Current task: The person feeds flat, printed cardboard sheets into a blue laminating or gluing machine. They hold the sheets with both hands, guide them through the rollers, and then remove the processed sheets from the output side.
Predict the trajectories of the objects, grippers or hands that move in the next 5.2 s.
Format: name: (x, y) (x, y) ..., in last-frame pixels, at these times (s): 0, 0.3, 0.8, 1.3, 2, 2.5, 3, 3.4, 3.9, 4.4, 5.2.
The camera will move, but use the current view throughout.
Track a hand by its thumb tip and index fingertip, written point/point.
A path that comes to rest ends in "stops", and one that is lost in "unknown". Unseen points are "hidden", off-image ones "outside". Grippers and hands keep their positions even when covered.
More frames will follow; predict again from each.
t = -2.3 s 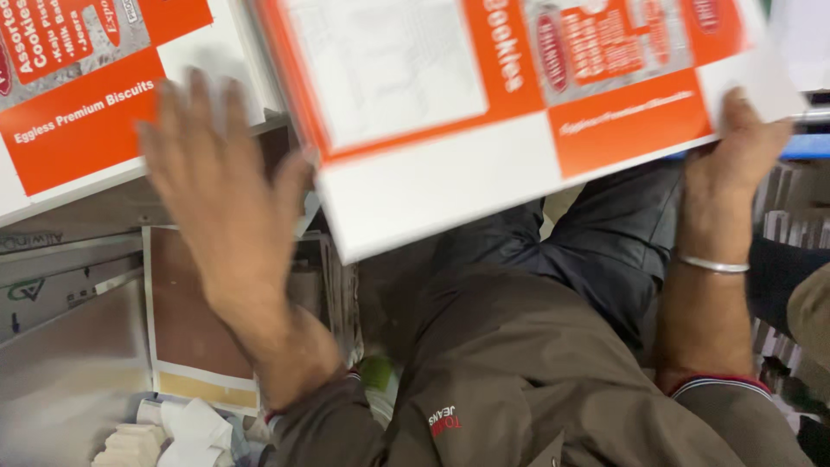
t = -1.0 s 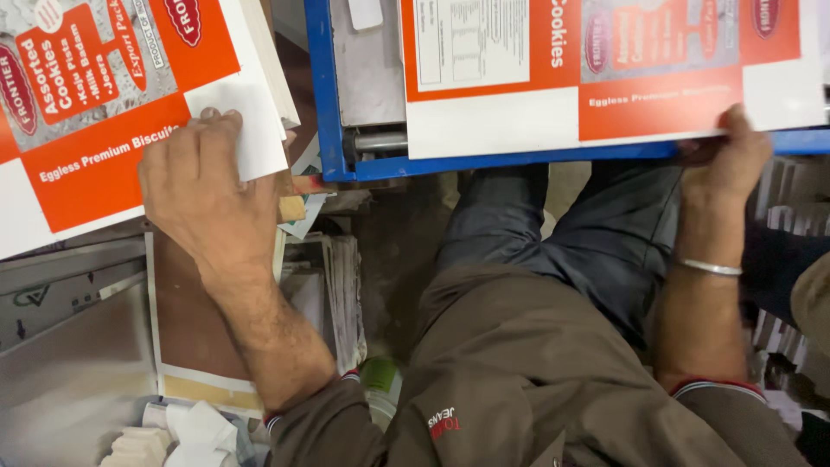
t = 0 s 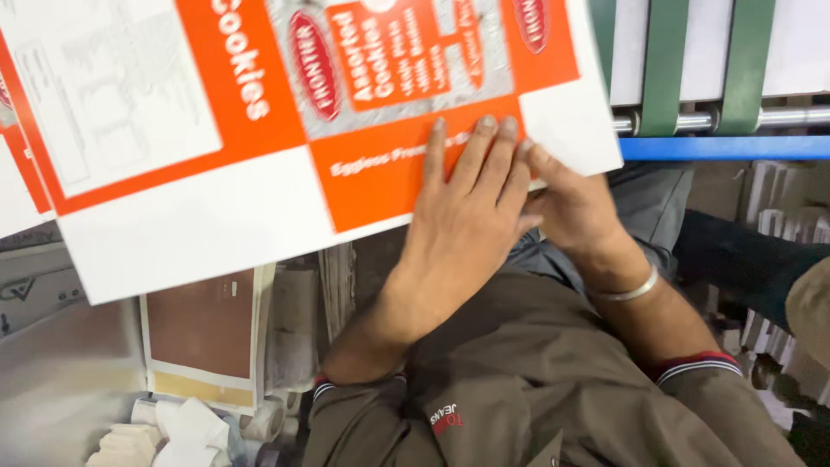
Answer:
orange and white printed cookie box sheet: (285, 104) (518, 102) (619, 92) (618, 80) (567, 14) hidden hidden hidden hidden hidden hidden
orange and white printed cookie box sheet: (18, 169) (18, 169) (117, 92) (120, 89) (39, 162) (444, 113) (545, 101) (600, 95) (609, 56) (591, 18) hidden
orange and white printed cookie box sheet: hidden hidden hidden hidden hidden hidden (66, 140) (66, 140) (97, 93) (27, 57) (529, 72)
left hand: (518, 208)/(511, 140) (359, 197)/(308, 139) (231, 156)/(222, 119) (240, 157)/(231, 122) (211, 127)/(153, 86) (455, 168)/(411, 101) (244, 139)/(217, 90) (237, 142)/(201, 90) (246, 157)/(219, 118) (102, 137)/(84, 97) (298, 160)/(241, 106)
right hand: (540, 153)/(526, 116) (739, 93)/(755, 55) (770, 178)/(793, 148) (784, 126)/(794, 100) (639, 127)/(619, 112) (657, 92)/(637, 57) unknown

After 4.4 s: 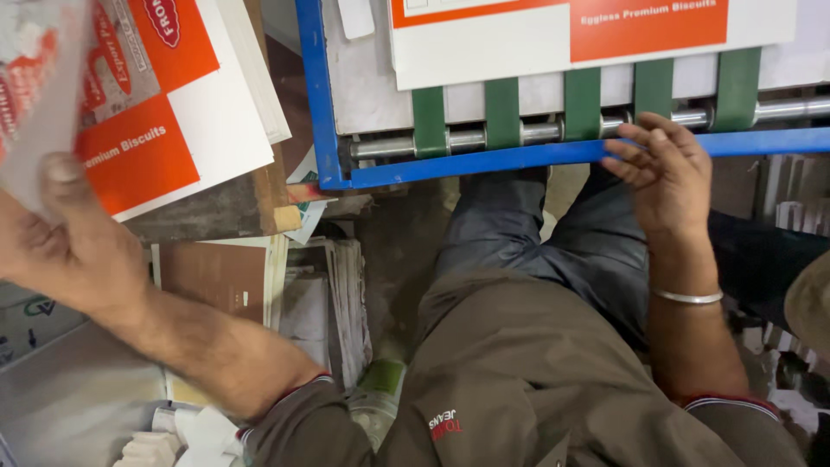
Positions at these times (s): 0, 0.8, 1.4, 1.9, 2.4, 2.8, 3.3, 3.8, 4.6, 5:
orange and white printed cookie box sheet: (32, 91) (527, 88) (605, 105) (608, 70) (595, 31) (595, 31) hidden hidden hidden hidden
orange and white printed cookie box sheet: (149, 91) (149, 91) (149, 91) (115, 120) (44, 87) (332, 127) (504, 111) (609, 101) (620, 51) (591, 18)
orange and white printed cookie box sheet: hidden hidden hidden hidden (158, 86) (158, 86) (96, 167) (117, 142) (132, 116) (167, 120)
left hand: (106, 167)/(88, 129) (298, 181)/(241, 131) (240, 175)/(224, 142) (251, 171)/(230, 146) (100, 160)/(78, 119) (527, 212)/(498, 141) (286, 135)/(255, 88) (257, 191)/(225, 142) (240, 195)/(221, 153) (337, 182)/(313, 138)
right hand: (660, 129)/(643, 115) (745, 91)/(767, 57) (770, 210)/(798, 176) (778, 108)/(783, 91) (678, 133)/(661, 119) (567, 152)/(550, 113) unknown

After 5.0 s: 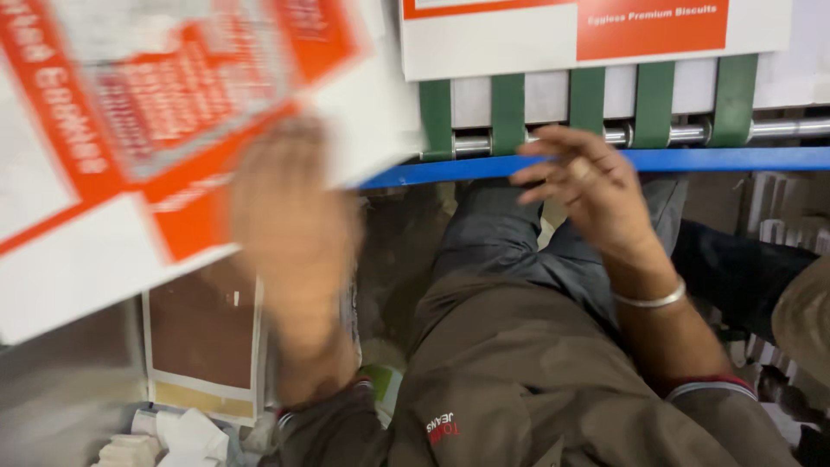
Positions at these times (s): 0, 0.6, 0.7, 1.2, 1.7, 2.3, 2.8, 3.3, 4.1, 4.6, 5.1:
orange and white printed cookie box sheet: (169, 117) (539, 87) (583, 73) (613, 104) (613, 80) (575, 42) hidden hidden hidden hidden hidden
orange and white printed cookie box sheet: hidden (111, 113) (112, 105) (116, 118) (126, 115) (59, 123) (450, 116) (603, 75) (613, 77) (583, 51) (583, 51)
orange and white printed cookie box sheet: hidden hidden hidden hidden hidden (6, 177) (6, 177) (6, 177) (101, 79) (106, 75) (276, 62)
left hand: (338, 183)/(315, 139) (325, 192)/(273, 140) (278, 173)/(241, 132) (263, 164)/(213, 131) (277, 167)/(233, 141) (208, 185)/(173, 139) (416, 178)/(360, 102) (261, 103)/(223, 79) (246, 139)/(231, 129) (236, 173)/(214, 143) (442, 188)/(436, 136)
right hand: (580, 166)/(552, 133) (735, 102)/(759, 67) (759, 102)/(791, 69) (763, 203)/(789, 171) (783, 129)/(801, 105) (603, 153)/(582, 134) (671, 105)/(667, 74) (767, 162)/(760, 141) (762, 131)/(770, 109) (695, 116)/(685, 107) (532, 189)/(509, 142)

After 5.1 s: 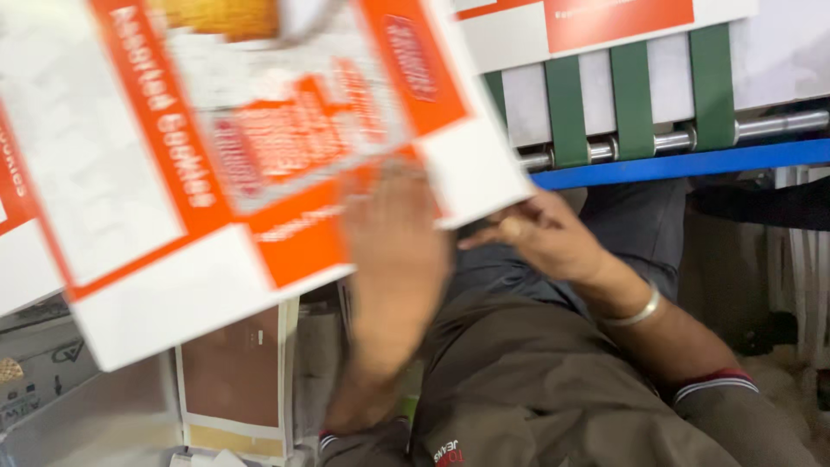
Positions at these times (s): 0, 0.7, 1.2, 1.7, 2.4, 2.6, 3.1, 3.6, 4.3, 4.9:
orange and white printed cookie box sheet: (246, 136) (593, 79) (580, 113) (568, 66) outside outside outside hidden hidden hidden
orange and white printed cookie box sheet: (18, 221) (18, 221) (82, 146) (80, 139) outside outside (554, 42) (577, 127) (570, 60) (605, 6)
orange and white printed cookie box sheet: hidden hidden hidden hidden hidden hidden (103, 131) (103, 131) (89, 129) (266, 116)
left hand: (427, 219)/(414, 172) (224, 200)/(200, 169) (209, 201)/(202, 185) (216, 206)/(203, 186) (433, 208)/(421, 153) (479, 233)/(465, 167) (214, 214)/(196, 188) (210, 207)/(210, 184) (236, 216)/(218, 186) (462, 228)/(448, 174)
right hand: (514, 212)/(489, 169) (768, 126)/(755, 103) (733, 194)/(759, 160) (693, 113)/(692, 100) (508, 203)/(484, 172) (542, 165)/(531, 139) (707, 127)/(717, 112) (725, 226)/(754, 194) (688, 115)/(677, 111) (505, 197)/(490, 158)

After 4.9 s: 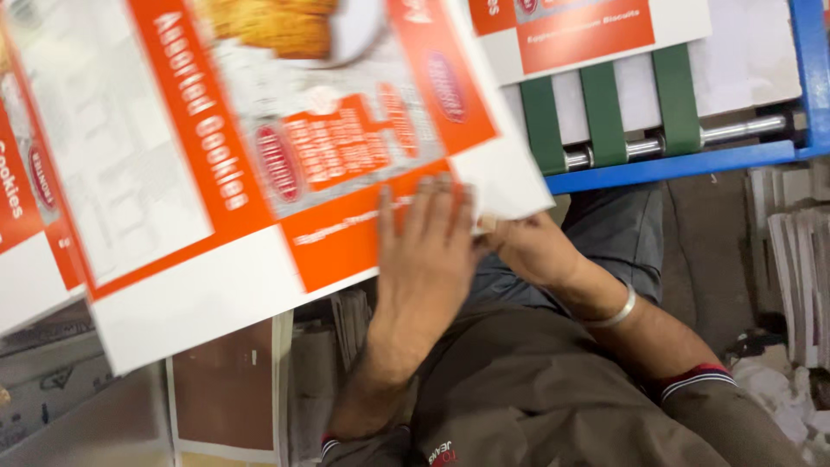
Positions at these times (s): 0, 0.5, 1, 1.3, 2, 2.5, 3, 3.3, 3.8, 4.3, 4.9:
orange and white printed cookie box sheet: (266, 143) (557, 86) (563, 128) (567, 104) (524, 67) (524, 67) hidden hidden hidden hidden hidden
orange and white printed cookie box sheet: (29, 214) (29, 214) (29, 214) (98, 167) (82, 128) (276, 138) (550, 87) (545, 110) (531, 104) (529, 50) (529, 50)
orange and white printed cookie box sheet: hidden hidden hidden hidden (48, 200) (48, 200) (48, 200) (48, 200) (95, 156) (102, 149) (260, 154)
left hand: (459, 243)/(443, 193) (261, 215)/(223, 178) (220, 221)/(216, 194) (228, 226)/(219, 207) (120, 235)/(103, 207) (487, 247)/(458, 185) (243, 215)/(211, 179) (227, 224)/(218, 194) (232, 228)/(223, 200) (204, 229)/(188, 202) (479, 234)/(461, 178)
right hand: (500, 211)/(483, 174) (714, 122)/(740, 87) (727, 226)/(748, 192) (726, 169)/(743, 135) (645, 160)/(637, 148) (521, 175)/(509, 142) (721, 116)/(747, 77) (736, 184)/(757, 147) (723, 164)/(742, 132) (645, 158)/(635, 144) (495, 191)/(480, 155)

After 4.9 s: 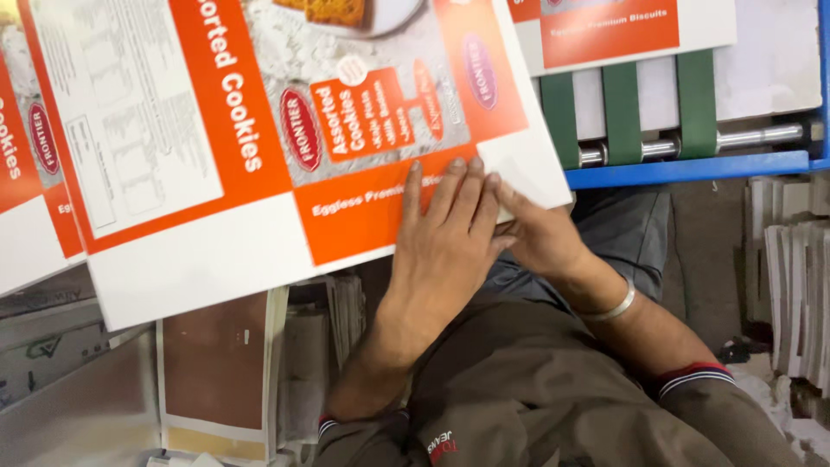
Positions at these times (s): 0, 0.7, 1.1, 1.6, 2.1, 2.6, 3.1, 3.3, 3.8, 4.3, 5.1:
orange and white printed cookie box sheet: (285, 130) (595, 101) (581, 135) (582, 90) (561, 62) (561, 62) hidden hidden hidden hidden hidden
orange and white printed cookie box sheet: (32, 175) (32, 175) (32, 175) (120, 115) (80, 98) (332, 130) (601, 87) (603, 113) (591, 110) (571, 73) (571, 73)
orange and white printed cookie box sheet: hidden hidden hidden hidden (115, 138) (115, 138) (115, 138) (115, 138) (122, 117) (111, 107) (374, 116)
left hand: (495, 233)/(484, 175) (244, 196)/(230, 158) (245, 196)/(239, 167) (260, 198)/(247, 166) (155, 174)/(139, 148) (454, 235)/(420, 169) (253, 184)/(239, 147) (249, 194)/(243, 165) (249, 199)/(245, 173) (219, 203)/(205, 165) (401, 227)/(366, 172)
right hand: (512, 191)/(499, 153) (744, 170)/(767, 136) (728, 236)/(753, 200) (710, 143)/(714, 136) (618, 171)/(604, 154) (577, 151)/(573, 116) (762, 141)/(778, 115) (756, 199)/(779, 162) (748, 190)/(769, 154) (677, 160)/(670, 151) (623, 140)/(626, 106)

